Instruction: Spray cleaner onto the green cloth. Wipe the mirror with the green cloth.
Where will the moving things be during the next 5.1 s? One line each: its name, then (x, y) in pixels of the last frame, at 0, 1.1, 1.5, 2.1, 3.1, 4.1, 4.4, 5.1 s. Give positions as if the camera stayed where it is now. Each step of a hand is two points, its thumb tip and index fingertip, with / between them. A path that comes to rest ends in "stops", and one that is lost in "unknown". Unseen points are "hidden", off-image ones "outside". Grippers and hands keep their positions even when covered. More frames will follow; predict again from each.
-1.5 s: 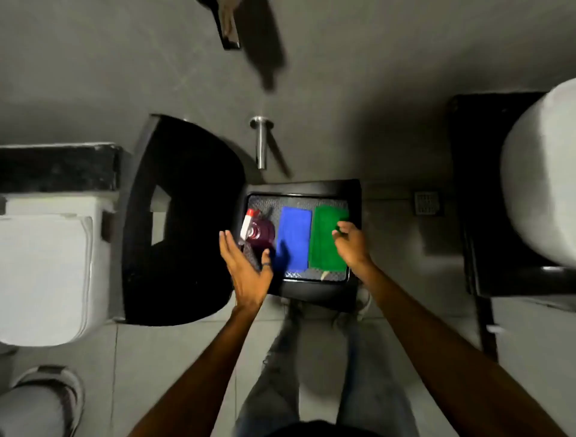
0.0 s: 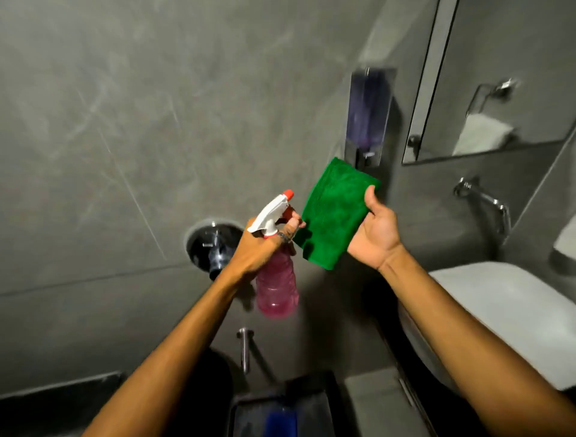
pink spray bottle: (275, 267) (279, 161) (273, 227) (235, 386) (231, 430) hidden hidden hidden
green cloth: (336, 214) (369, 12) (359, 54) (310, 289) (299, 378) outside outside outside
left hand: (293, 223)/(290, 192) (289, 69)/(281, 35) (296, 153)/(291, 118) (239, 354)/(234, 340) (240, 420)/(207, 413) outside outside outside
right hand: (366, 187)/(329, 192) outside outside/(350, 17) (333, 260)/(300, 270) (318, 353)/(299, 359) outside outside outside

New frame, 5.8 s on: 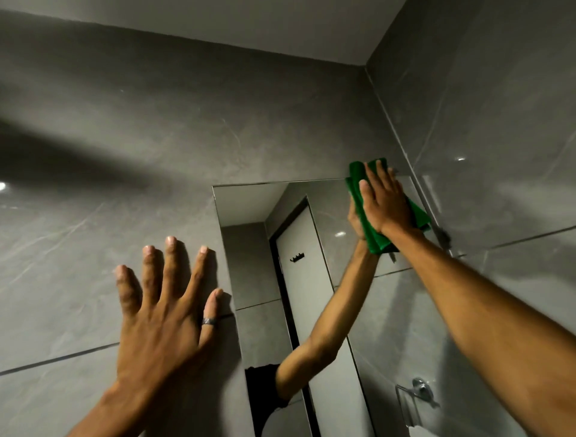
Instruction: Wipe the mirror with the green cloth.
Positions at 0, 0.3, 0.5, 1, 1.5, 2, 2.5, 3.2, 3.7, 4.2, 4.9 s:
green cloth: (383, 206) (410, 218) (378, 236) (249, 303) (351, 358) (460, 348) outside outside outside outside hidden
left hand: (218, 299)/(199, 252) (216, 299)/(201, 251) (218, 297)/(204, 249) (230, 333)/(211, 280) (235, 391)/(218, 327) (238, 394)/(224, 327) (240, 397)/(226, 331) outside/(236, 381) outside/(239, 381) outside/(237, 399) unknown
right hand: (365, 181)/(369, 165) (393, 190)/(403, 177) (364, 207)/(372, 186) (223, 277)/(227, 238) (331, 318)/(333, 279) (437, 312)/(443, 286) (280, 417)/(290, 364) (459, 436)/(459, 392) outside outside unknown

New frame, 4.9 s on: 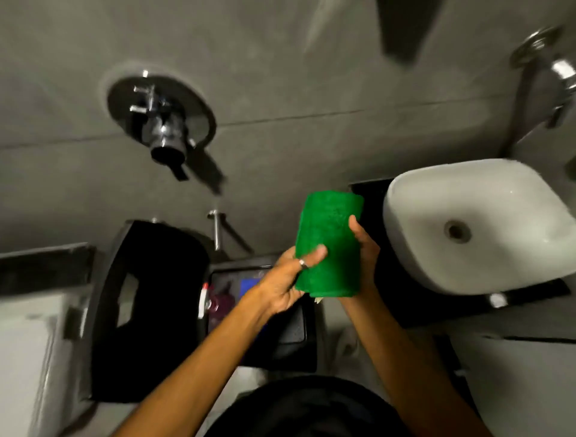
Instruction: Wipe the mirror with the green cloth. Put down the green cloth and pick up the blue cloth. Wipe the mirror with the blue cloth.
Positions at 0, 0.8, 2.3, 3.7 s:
green cloth: (329, 243) (282, 307) (332, 300) hidden
blue cloth: (251, 288) (251, 288) (421, 100) hidden
left hand: (334, 258)/(334, 247) (281, 334)/(274, 326) (381, 90)/(336, 120) unknown
right hand: (349, 221)/(319, 218) (291, 293)/(290, 284) (442, 86)/(401, 79) unknown

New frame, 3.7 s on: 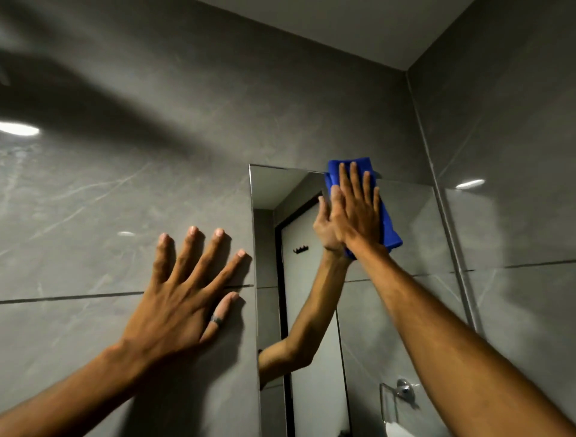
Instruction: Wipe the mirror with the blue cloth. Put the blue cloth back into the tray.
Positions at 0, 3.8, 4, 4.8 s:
blue cloth: (362, 207) outside outside hidden
right hand: (332, 191)/(345, 167) outside outside unknown

